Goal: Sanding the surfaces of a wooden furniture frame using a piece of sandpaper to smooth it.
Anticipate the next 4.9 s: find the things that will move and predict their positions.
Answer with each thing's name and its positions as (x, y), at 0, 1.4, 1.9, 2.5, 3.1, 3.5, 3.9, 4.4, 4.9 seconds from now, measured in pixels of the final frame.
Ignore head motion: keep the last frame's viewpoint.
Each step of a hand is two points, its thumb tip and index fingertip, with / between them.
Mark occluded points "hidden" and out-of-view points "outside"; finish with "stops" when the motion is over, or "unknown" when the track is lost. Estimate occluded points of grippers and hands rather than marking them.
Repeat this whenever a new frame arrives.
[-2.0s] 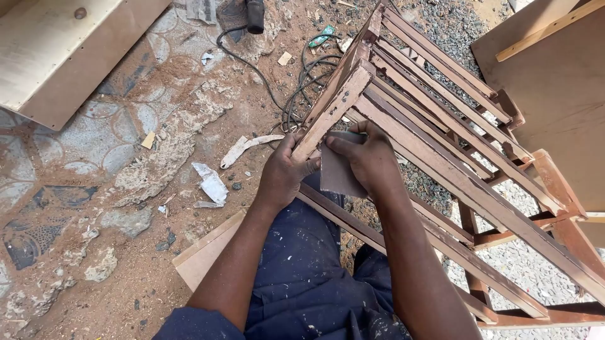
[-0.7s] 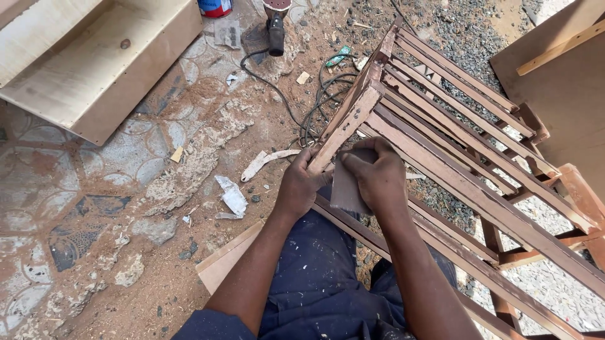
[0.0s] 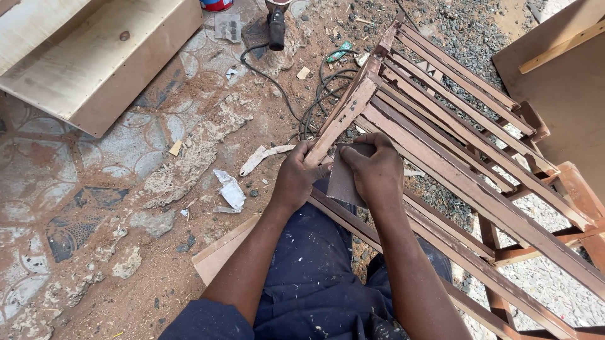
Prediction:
brown slatted wooden rack frame: (456, 175) (468, 185) (477, 184) (481, 184) (472, 187) (464, 181) (458, 181) stops
dark folded sandpaper piece: (348, 176) (371, 194) (421, 220) (424, 227) (404, 228) (429, 241) (355, 176) (345, 172) (387, 197)
left hand: (337, 168)/(323, 154) (341, 166)/(313, 152) (333, 181)/(331, 163) (332, 162)/(343, 164) (318, 166)/(331, 163) (305, 172)/(333, 165) (285, 162)/(324, 170) (291, 163)/(323, 171) (292, 162)/(324, 172)
right hand: (341, 154)/(352, 145) (369, 169)/(374, 159) (431, 202)/(446, 187) (432, 213)/(455, 194) (415, 221)/(413, 207) (412, 227)/(445, 213) (338, 179)/(364, 148) (328, 179)/(349, 150) (362, 206)/(390, 173)

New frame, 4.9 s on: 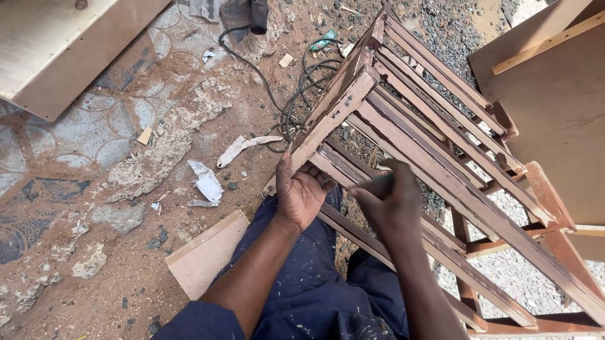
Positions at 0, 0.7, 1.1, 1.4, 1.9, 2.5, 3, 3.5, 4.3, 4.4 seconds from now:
brown slatted wooden rack frame: (446, 173) (449, 167) (449, 169) (449, 169) (453, 163) (455, 160) (460, 161) (460, 169) stops
dark folded sandpaper piece: (375, 188) (356, 177) (387, 202) (339, 166) (389, 201) (388, 202) (379, 199) (338, 163) (344, 167) (347, 168)
left hand: (279, 151)/(312, 162) (279, 147)/(312, 155) (279, 148)/(313, 153) (281, 145)/(312, 154) (287, 149)/(318, 140) (282, 144)/(317, 147) (290, 151)/(320, 145) (286, 145)/(319, 150) (286, 146)/(321, 153) (286, 147)/(320, 157)
right hand: (350, 196)/(379, 163) (331, 183)/(360, 164) (359, 201)/(391, 190) (319, 163)/(350, 152) (372, 195)/(401, 177) (365, 197)/(401, 176) (367, 190)/(395, 184) (324, 164)/(341, 147) (336, 173)/(346, 141) (336, 174)/(352, 131)

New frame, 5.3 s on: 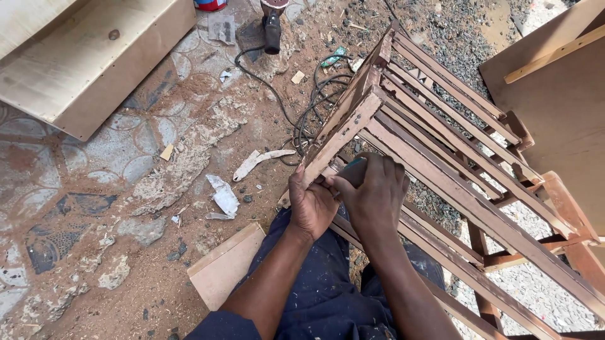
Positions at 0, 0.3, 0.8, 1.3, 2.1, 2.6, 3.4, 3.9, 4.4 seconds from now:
brown slatted wooden rack frame: (458, 187) (453, 183) (458, 183) (462, 187) (457, 183) (469, 187) (468, 185) (470, 186) (470, 178)
dark folded sandpaper piece: (351, 174) (421, 231) (383, 202) (340, 177) (340, 173) (345, 172) (351, 188) (382, 215) (402, 218)
left hand: (294, 165)/(321, 172) (293, 162)/(323, 162) (290, 163)/(322, 165) (296, 168)/(321, 166) (298, 164)/(320, 159) (299, 163)/(319, 175) (299, 162)/(327, 161) stops
right hand: (329, 181)/(360, 156) (392, 233)/(430, 219) (358, 208)/(393, 187) (320, 182)/(354, 159) (320, 177)/(356, 160) (325, 182)/(359, 163) (334, 194)/(361, 176) (363, 212)/(390, 205) (378, 217)/(415, 204)

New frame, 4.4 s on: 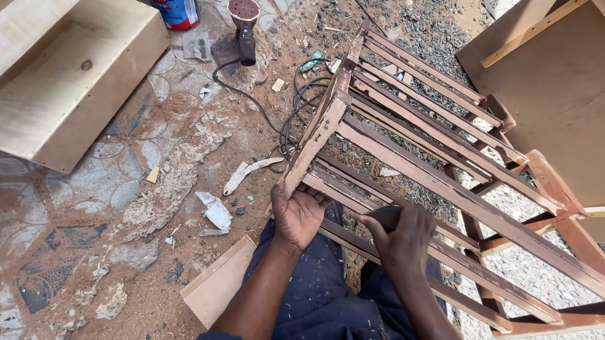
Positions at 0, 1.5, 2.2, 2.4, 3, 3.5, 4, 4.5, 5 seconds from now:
brown slatted wooden rack frame: (441, 173) (449, 182) (444, 180) (442, 181) (437, 181) (437, 180) stops
dark folded sandpaper piece: (383, 218) (390, 224) (404, 228) (403, 232) (385, 227) (344, 195) (325, 186) (369, 205) (400, 222)
left hand: (275, 177)/(307, 169) (316, 187)/(321, 184) (271, 182)/(309, 176) (273, 178)/(309, 175) (274, 177)/(308, 177) (278, 181)/(309, 179) (278, 180)/(307, 176) (279, 176)/(311, 173) (279, 175)/(310, 172)
right hand: (359, 221)/(394, 203) (395, 202)/(395, 198) (380, 237)/(410, 201) (380, 232)/(405, 215) (365, 229)/(394, 214) (326, 205)/(354, 181) (306, 195)/(332, 168) (349, 212)/(375, 191) (376, 230)/(401, 209)

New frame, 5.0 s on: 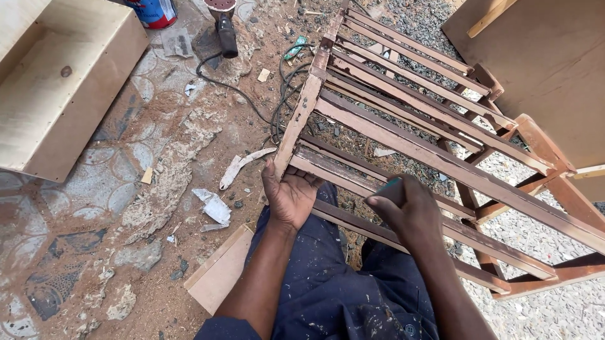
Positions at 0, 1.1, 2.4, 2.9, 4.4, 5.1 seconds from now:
brown slatted wooden rack frame: (426, 148) (430, 161) (431, 157) (446, 160) (458, 163) (460, 153)
dark folded sandpaper piece: (389, 194) (320, 174) (438, 238) (414, 245) (422, 254) (371, 200)
left hand: (265, 159)/(296, 153) (262, 163)/(295, 158) (342, 184)/(341, 194) (323, 177)/(331, 177) (341, 190)/(319, 176) (357, 228)/(347, 184)
right hand: (365, 203)/(389, 181) (304, 185)/(325, 156) (428, 225)/(446, 231) (420, 239)/(425, 244) (437, 247)/(432, 247) (391, 186)/(386, 182)

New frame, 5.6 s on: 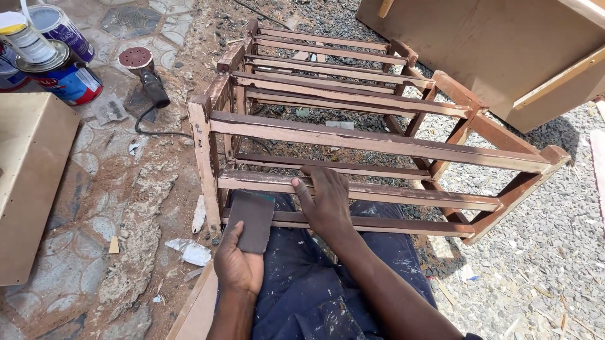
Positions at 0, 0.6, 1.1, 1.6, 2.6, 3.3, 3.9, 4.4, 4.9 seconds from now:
dark folded sandpaper piece: (250, 221) (266, 210) (246, 200) (243, 206) (237, 205) (273, 215) (251, 205) (278, 211) (253, 209)
left hand: (238, 228)/(243, 214) (262, 212)/(257, 196) (244, 206)/(234, 190) (236, 209)/(230, 194) (224, 205)/(218, 191) (265, 213)/(259, 195) (249, 210)/(238, 195) (276, 212)/(265, 199) (255, 210)/(242, 197)
right hand: (296, 183)/(304, 171) (293, 178)/(297, 182) (297, 179)/(297, 175) (301, 172)/(303, 172) (299, 169)/(305, 176) (297, 174)/(306, 185) (300, 170)/(301, 177) stops

